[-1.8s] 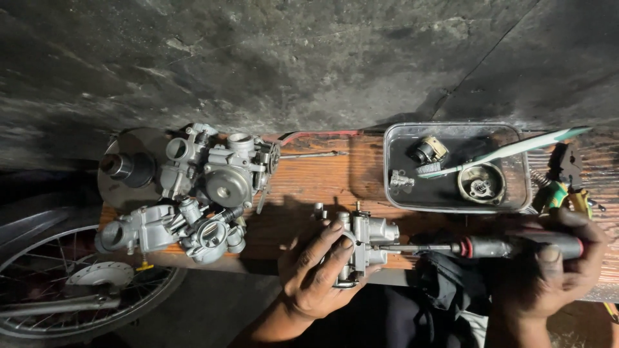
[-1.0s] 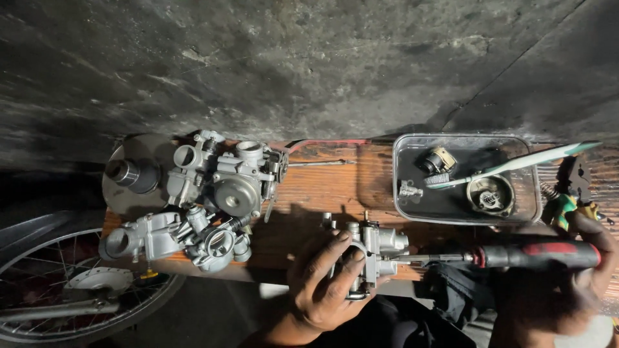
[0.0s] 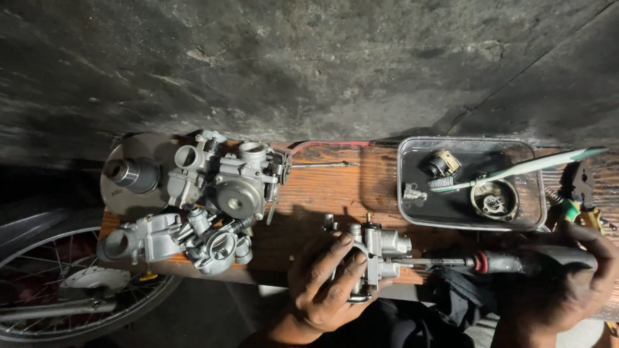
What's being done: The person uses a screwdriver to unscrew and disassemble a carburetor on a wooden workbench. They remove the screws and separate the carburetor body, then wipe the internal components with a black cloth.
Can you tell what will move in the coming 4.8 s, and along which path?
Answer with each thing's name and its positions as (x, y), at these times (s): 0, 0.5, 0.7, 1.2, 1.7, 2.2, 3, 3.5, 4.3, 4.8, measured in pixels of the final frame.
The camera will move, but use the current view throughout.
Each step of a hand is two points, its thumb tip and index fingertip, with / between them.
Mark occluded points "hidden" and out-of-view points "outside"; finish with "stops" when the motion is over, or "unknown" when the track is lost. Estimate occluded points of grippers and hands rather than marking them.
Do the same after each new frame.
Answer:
left hand: (392, 280)/(361, 258) (392, 280)/(366, 261) (365, 266)/(367, 262) (392, 283)/(364, 262) stops
right hand: (585, 266)/(577, 237) (584, 261)/(576, 234) (571, 276)/(584, 230) (570, 283)/(582, 236) (572, 275)/(569, 234) (580, 274)/(563, 244) (564, 271)/(579, 239) (561, 270)/(570, 243) (589, 288)/(564, 243) (582, 278)/(567, 242)

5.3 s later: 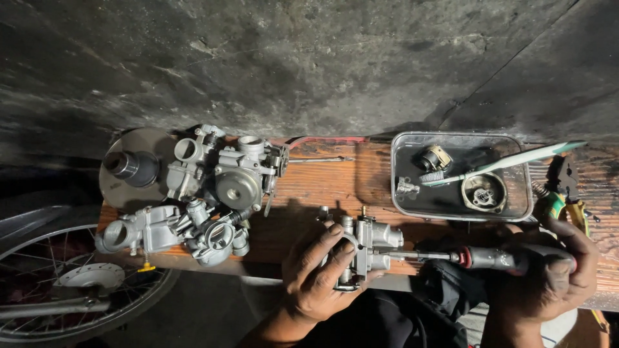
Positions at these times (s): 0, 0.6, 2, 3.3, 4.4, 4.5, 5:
red and black screwdriver: (481, 257) (480, 257) (483, 257) (479, 254) (481, 251) (479, 250) (484, 242)
right hand: (564, 265)/(551, 228) (561, 264)/(552, 227) (554, 263)/(562, 233) (546, 264)/(553, 232) (547, 266)/(557, 247) (546, 261)/(555, 242) (555, 258)/(569, 244)

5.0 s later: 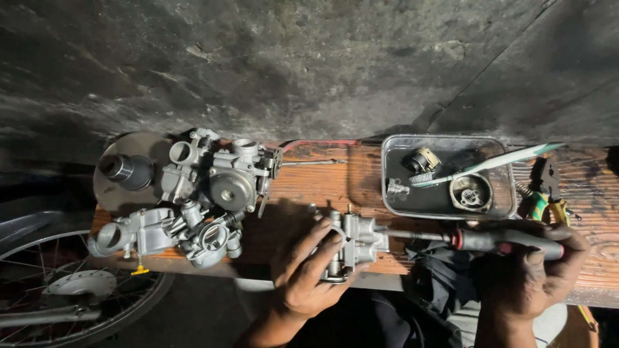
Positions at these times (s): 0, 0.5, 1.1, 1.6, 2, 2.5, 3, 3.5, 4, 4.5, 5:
silver metal carburetor: (347, 244) (341, 246) (345, 251) (345, 251) (343, 250) (343, 252) (341, 252) stops
red and black screwdriver: (470, 240) (464, 233) (421, 230) stops
black cloth: (441, 276) (441, 276) (441, 276) (441, 276) (440, 266) (446, 279) (388, 268) (363, 263) (359, 265) (359, 263) (369, 269)
left hand: (367, 263)/(338, 239) (362, 271)/(325, 240) (361, 274)/(334, 244) (352, 295)/(327, 244) (349, 294)/(322, 240) (351, 292)/(326, 242) (348, 291)/(325, 240) (349, 293)/(327, 238) (347, 292)/(324, 236) (350, 295)/(323, 234) (351, 296)/(326, 231)
right hand: (535, 252)/(550, 239) (523, 250)/(543, 230) (439, 246)/(467, 229) (461, 238)/(504, 239) (423, 277)/(463, 240) (501, 289)/(515, 272) (398, 249)/(408, 239) (378, 269)/(374, 240) (385, 271)/(386, 253) (382, 264)/(385, 240) (395, 263)/(392, 256)

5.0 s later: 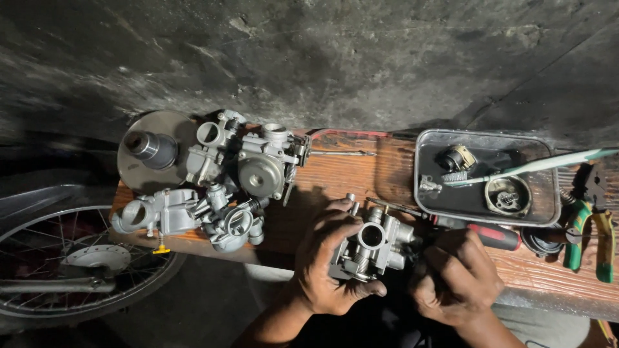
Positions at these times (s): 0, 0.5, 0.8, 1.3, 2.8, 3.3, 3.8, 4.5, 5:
right hand: (427, 263)/(423, 255) (422, 262)/(421, 239) (427, 261)/(421, 241) (422, 258)/(419, 244) (434, 246)/(438, 223) (427, 264)/(417, 249) (418, 271)/(408, 247) (412, 308)/(400, 280) (412, 297)/(402, 270)

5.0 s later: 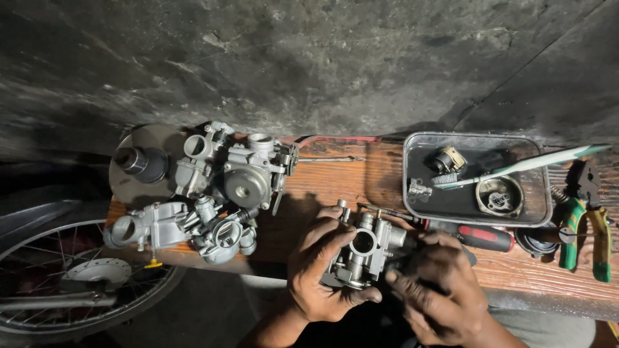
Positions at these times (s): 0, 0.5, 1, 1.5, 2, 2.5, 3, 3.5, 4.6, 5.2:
silver metal carburetor: (366, 248) (367, 252) (370, 238) (355, 246) (358, 247) (354, 241) (357, 247) (357, 245) (351, 219) (350, 219)
black cloth: (404, 263) (418, 283) (425, 289) (422, 292) (400, 285) (435, 267) (394, 279) (419, 275) (418, 259) (420, 258)
left hand: (376, 300)/(352, 231) (373, 310)/(344, 220) (376, 275)/(348, 203) (355, 255)/(315, 202) (352, 248)/(326, 210) (346, 242)/(325, 206) (352, 247)/(330, 210) (351, 245)/(333, 208) (377, 275)/(318, 211) (353, 241)/(318, 202)
right hand: (402, 303)/(392, 276) (433, 307)/(425, 289) (431, 277)/(433, 264) (410, 282)/(418, 261) (385, 282)/(395, 263) (376, 310)/(363, 289) (399, 269)/(398, 250) (390, 317)/(370, 291) (416, 252)/(430, 238) (419, 258)/(425, 245)

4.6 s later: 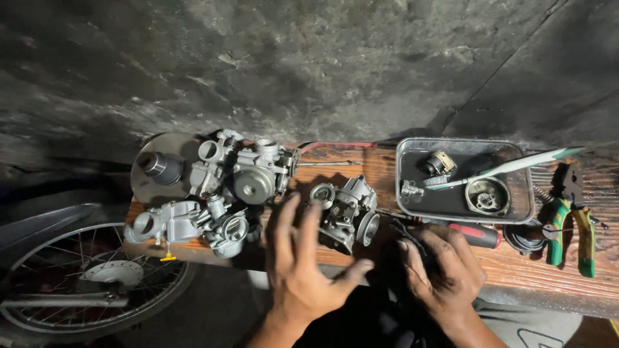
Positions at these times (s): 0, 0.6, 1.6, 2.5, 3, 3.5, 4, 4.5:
black cloth: (408, 251) (409, 250) (371, 293) (374, 263) (376, 269) (366, 268) (377, 265) (368, 263)
left hand: (368, 263)/(316, 205) (349, 236)/(316, 198) (334, 236)/(339, 220) (349, 232)/(342, 215) stops
right hand: (406, 245)/(418, 233) (408, 249)/(413, 238) (372, 252)/(376, 268) (384, 262)/(372, 235) (382, 252)/(375, 236) (385, 246)/(375, 226) (392, 260)/(388, 235) (381, 257)/(383, 226)

